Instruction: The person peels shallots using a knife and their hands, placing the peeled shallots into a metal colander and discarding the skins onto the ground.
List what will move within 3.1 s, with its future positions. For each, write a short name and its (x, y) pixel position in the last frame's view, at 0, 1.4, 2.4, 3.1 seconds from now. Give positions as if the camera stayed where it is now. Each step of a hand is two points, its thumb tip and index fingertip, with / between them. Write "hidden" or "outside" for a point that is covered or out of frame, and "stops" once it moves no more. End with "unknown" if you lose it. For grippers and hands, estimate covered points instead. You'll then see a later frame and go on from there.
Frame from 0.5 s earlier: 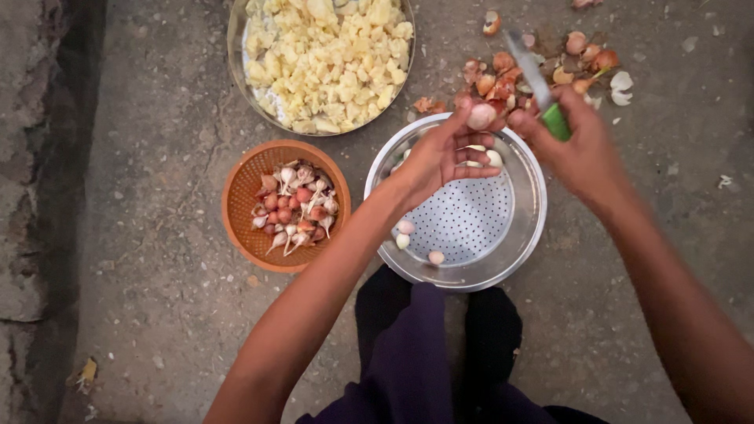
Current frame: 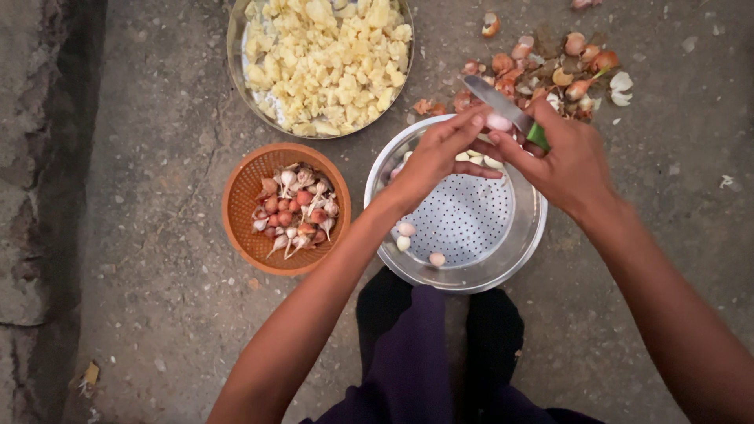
green-handled knife: (514, 114) (547, 76) (518, 108) (522, 121)
pale pink shallot: (498, 121) (473, 112) (495, 135) (490, 136)
left hand: (477, 120)/(502, 118) (461, 112)/(476, 99) (497, 154)/(502, 105) (490, 140)/(497, 120)
right hand: (492, 139)/(524, 119) (556, 80)/(530, 114) (503, 136)/(504, 121) (509, 133)/(527, 124)

